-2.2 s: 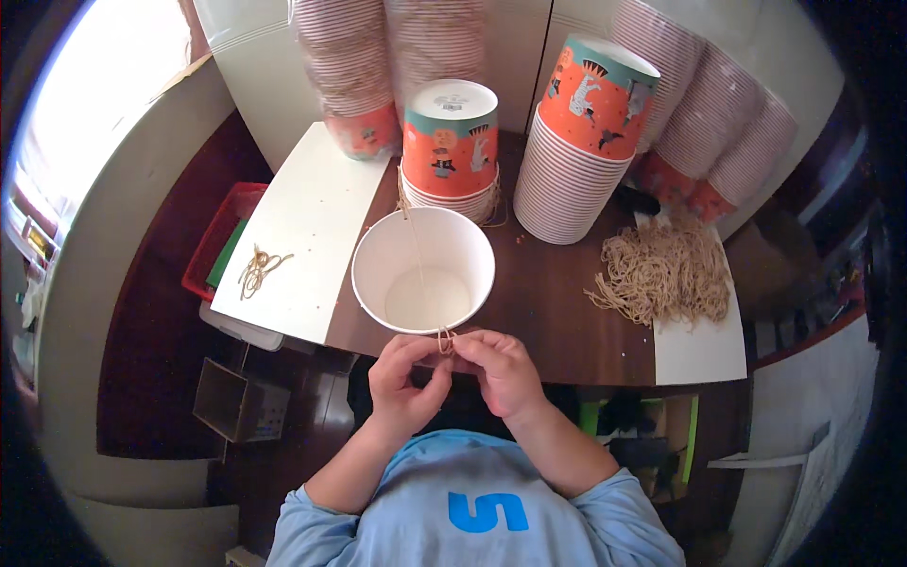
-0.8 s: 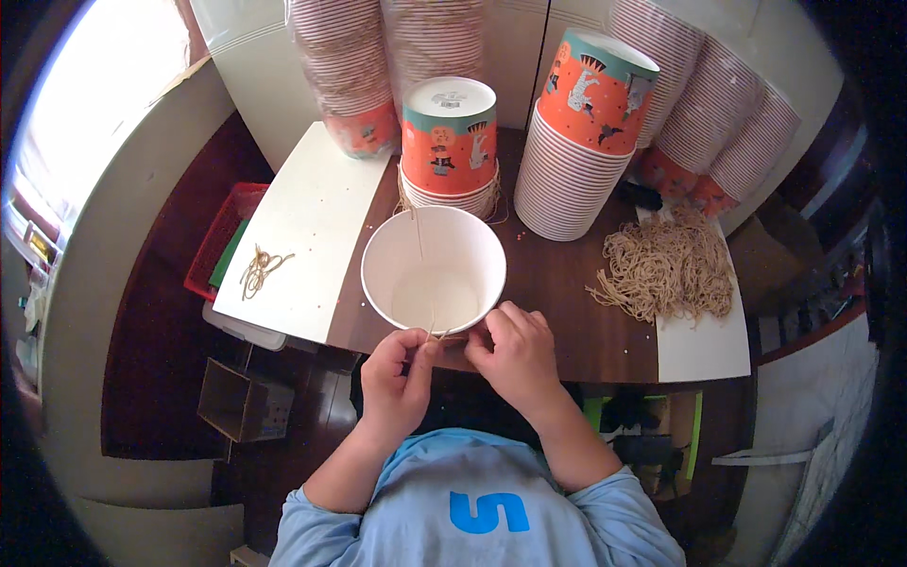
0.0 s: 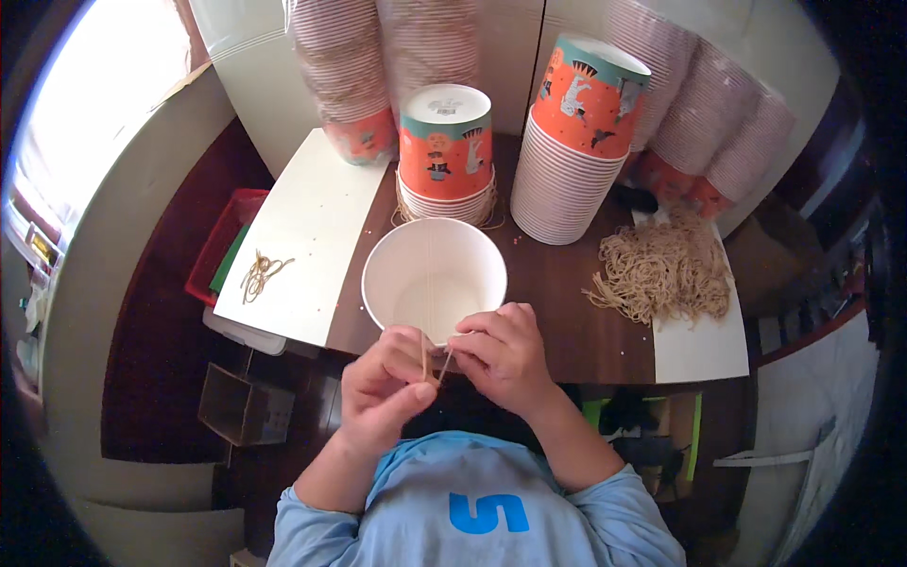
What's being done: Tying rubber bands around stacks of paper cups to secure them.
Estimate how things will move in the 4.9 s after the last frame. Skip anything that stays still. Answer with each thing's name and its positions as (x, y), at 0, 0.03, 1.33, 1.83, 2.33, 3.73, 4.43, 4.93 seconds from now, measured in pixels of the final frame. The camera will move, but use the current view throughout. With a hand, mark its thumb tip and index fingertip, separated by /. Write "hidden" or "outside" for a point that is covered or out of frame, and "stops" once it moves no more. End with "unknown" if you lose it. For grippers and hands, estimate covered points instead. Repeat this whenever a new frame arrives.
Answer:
orange printed paper bucket: (434, 283) (429, 283) (379, 268) (425, 93) (446, 141) stops
orange printed paper bucket: (590, 98) (590, 98) (590, 98) (590, 98) (590, 98) (506, 284) (487, 291) (487, 291)
left hand: (433, 377)/(423, 380) (425, 377)/(416, 379) (313, 317)/(298, 270) (431, 138)/(361, 84) (445, 239)/(408, 198) (441, 283)/(441, 246) (396, 314)/(391, 287) (488, 402)/(498, 393)
right hand: (458, 355)/(457, 346) (459, 351)/(458, 342) (480, 273)/(460, 237) (465, 122)/(485, 78) (486, 170)/(504, 140) (572, 294)/(556, 295) (624, 314)/(627, 311) (649, 285)/(652, 287)

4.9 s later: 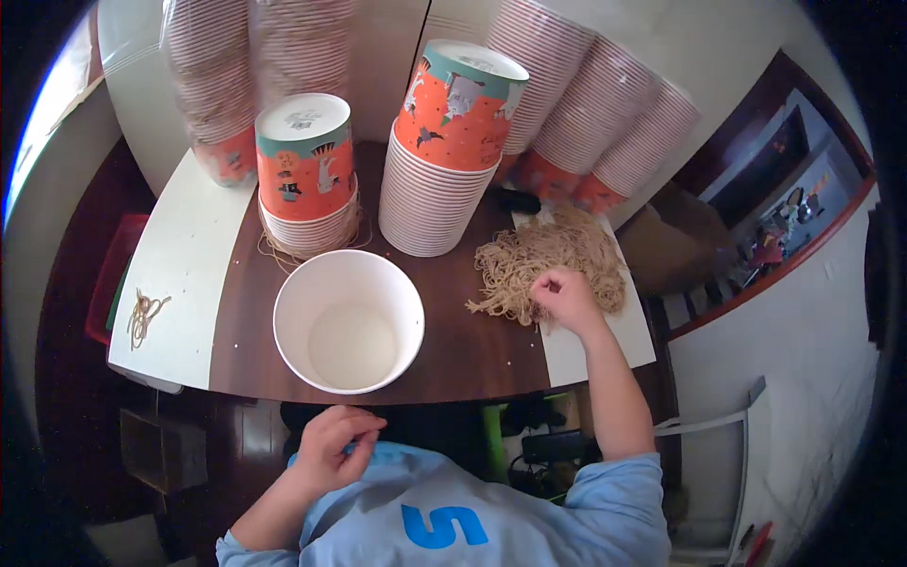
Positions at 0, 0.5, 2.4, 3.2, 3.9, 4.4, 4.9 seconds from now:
orange printed paper bucket: (349, 323) (349, 323) (349, 323) (349, 323) (349, 323) (357, 319) (387, 318)
piece of tan twine: (540, 292) (643, 149) (388, 425) (385, 417) (371, 448) (408, 433) (437, 398)
left hand: (371, 434)/(378, 425) (372, 449)/(382, 441) (365, 434)/(399, 449) (375, 469)/(373, 461) (354, 467)/(355, 454) (381, 308)/(409, 277) (328, 326)/(326, 302)
right hand: (533, 291)/(537, 293) (663, 162)/(654, 158) (401, 447)/(394, 440) (392, 459)/(388, 453) (375, 453)/(373, 448) (436, 405)/(437, 400) (414, 312)/(413, 308)

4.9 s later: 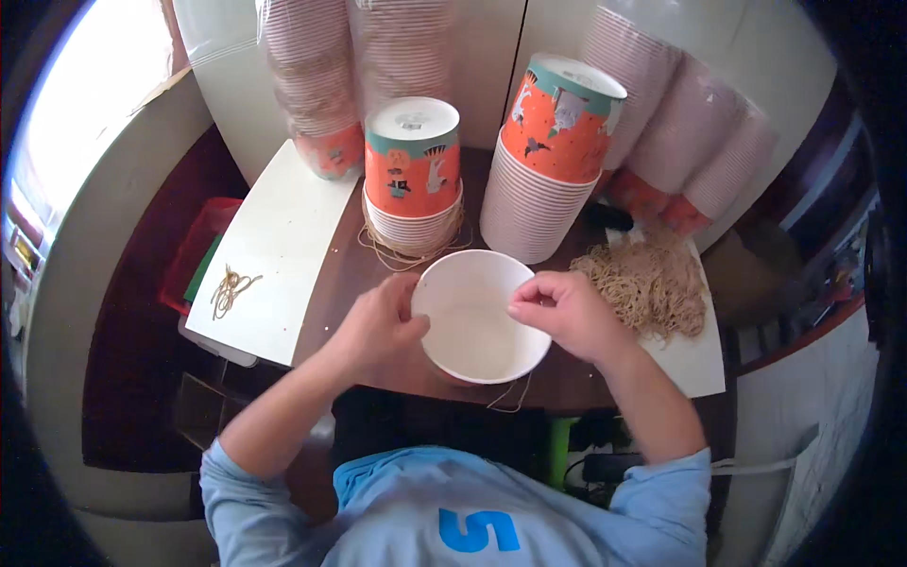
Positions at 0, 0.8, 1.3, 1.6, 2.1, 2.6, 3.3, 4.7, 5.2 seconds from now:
orange printed paper bucket: (480, 318) (480, 326) (481, 327) (480, 326) (483, 327) (466, 301) (473, 299) (465, 295) (462, 293)
piece of tan twine: (522, 397) (434, 297) (429, 297) (427, 298) (422, 303) (411, 351) (438, 370) (444, 366) (446, 367)
left hand: (425, 319)/(424, 297) (408, 299)/(418, 292) (409, 298)/(420, 290) (409, 299)/(419, 291) (410, 307)/(415, 301) (385, 361)/(393, 371) (433, 392)/(432, 392) (444, 370)/(440, 362) (444, 378)/(442, 376)
right hand: (511, 312)/(510, 309) (435, 297)/(438, 302) (434, 295)/(436, 302) (431, 296)/(434, 302) (425, 303)/(429, 309) (513, 337)/(514, 326) (441, 390)/(444, 381) (456, 375)/(462, 368) (462, 368)/(463, 361)

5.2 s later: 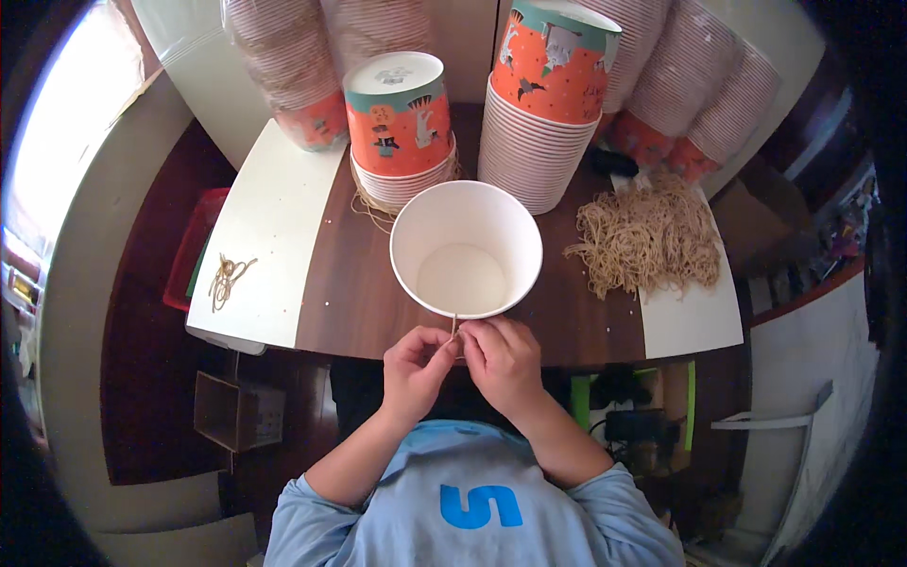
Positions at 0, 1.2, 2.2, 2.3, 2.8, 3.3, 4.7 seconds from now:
orange printed paper bucket: (465, 251) (442, 250) (450, 248) (450, 248) (449, 246) (426, 261) (490, 273)
piece of tan twine: (455, 332) (445, 338) (447, 332) (449, 334) (446, 347) (453, 365) (492, 343)
left hand: (453, 344)/(451, 341) (437, 354)/(431, 340) (424, 344)/(424, 342) (427, 344)/(429, 346) (439, 384)/(447, 378) (420, 433)/(434, 426) (432, 405)/(450, 390)
right hand: (472, 332)/(472, 324) (460, 338)/(446, 336) (467, 323)/(468, 318) (468, 320)/(473, 314) (453, 365)/(440, 347) (484, 316)/(481, 311) (475, 386)/(480, 373)

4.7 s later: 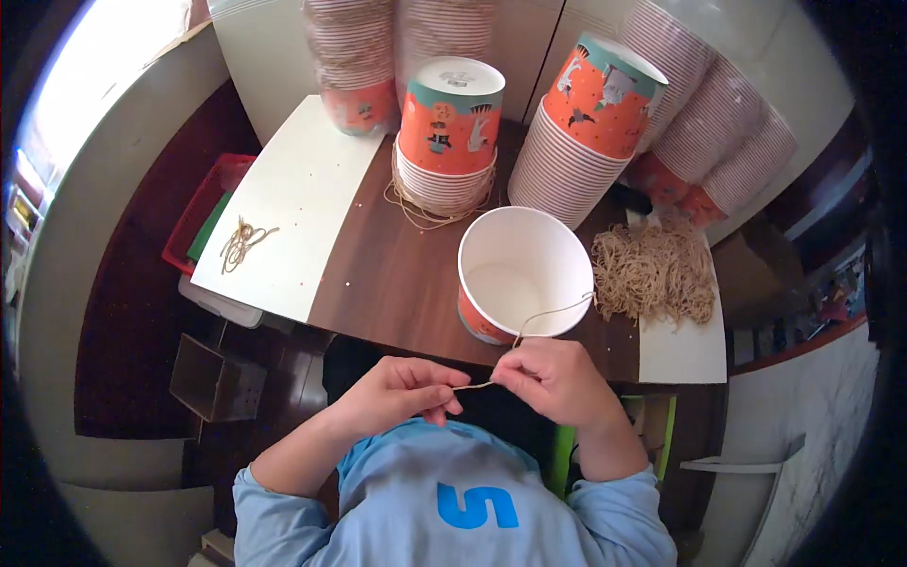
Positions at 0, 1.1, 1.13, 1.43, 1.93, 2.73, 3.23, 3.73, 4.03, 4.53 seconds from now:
orange printed paper bucket: (522, 278) (522, 278) (522, 278) (522, 278) (522, 278) (484, 318) (483, 335) (485, 341) (500, 325) (518, 318)
piece of tan twine: (516, 342) (538, 344) (540, 346) (533, 351) (555, 246) (537, 298) (535, 307) (532, 312) (537, 288) (477, 293)
left hand: (449, 395)/(466, 383) (454, 376)/(467, 388) (456, 380)/(468, 393) (456, 394)/(462, 400) (460, 276)/(456, 246) (437, 273)/(449, 255) (444, 274)/(448, 275) (452, 283)/(438, 277) (452, 286)/(442, 274) (437, 289)/(447, 287)
right hand: (498, 379)/(503, 367) (476, 386)/(481, 376) (476, 387)/(481, 377) (481, 401)/(480, 391) (552, 258)/(556, 251) (551, 297)/(551, 293) (547, 307)/(549, 302) (544, 312)/(546, 307) (547, 289)/(548, 284) (486, 295)/(487, 291)

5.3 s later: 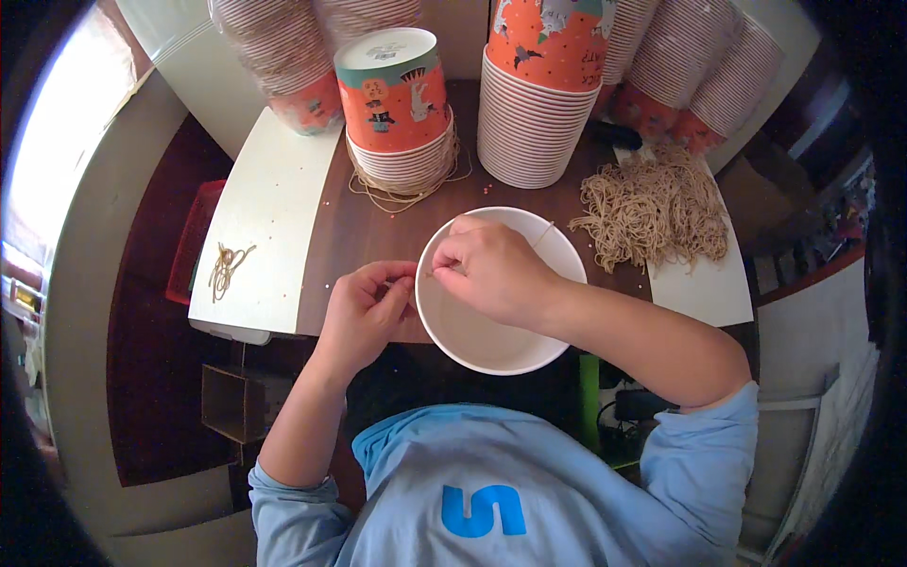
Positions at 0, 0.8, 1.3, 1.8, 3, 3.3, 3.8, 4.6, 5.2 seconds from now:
orange printed paper bucket: (500, 291) (501, 291) (504, 273) (489, 237) (498, 256) (499, 256) (481, 241) (390, 248) (387, 250)
piece of tan twine: (434, 274) (432, 272) (428, 284) (447, 284) (419, 292) (438, 281) (444, 302) (404, 320) (411, 322)
left hand: (408, 280)/(417, 272) (411, 280)/(419, 270) (422, 289)/(418, 293) (399, 290)/(410, 296) (421, 315)/(424, 312) (426, 323)/(422, 313) (438, 330)/(432, 323) (409, 335)/(400, 330) (413, 339)/(407, 332)
right hand: (444, 271)/(445, 270) (444, 270)/(444, 270) (440, 278)/(436, 272) (489, 271)/(478, 257) (448, 313)/(438, 298) (460, 323)/(465, 316) (471, 332)/(470, 326) (435, 316)/(418, 317) (439, 317)/(427, 317)

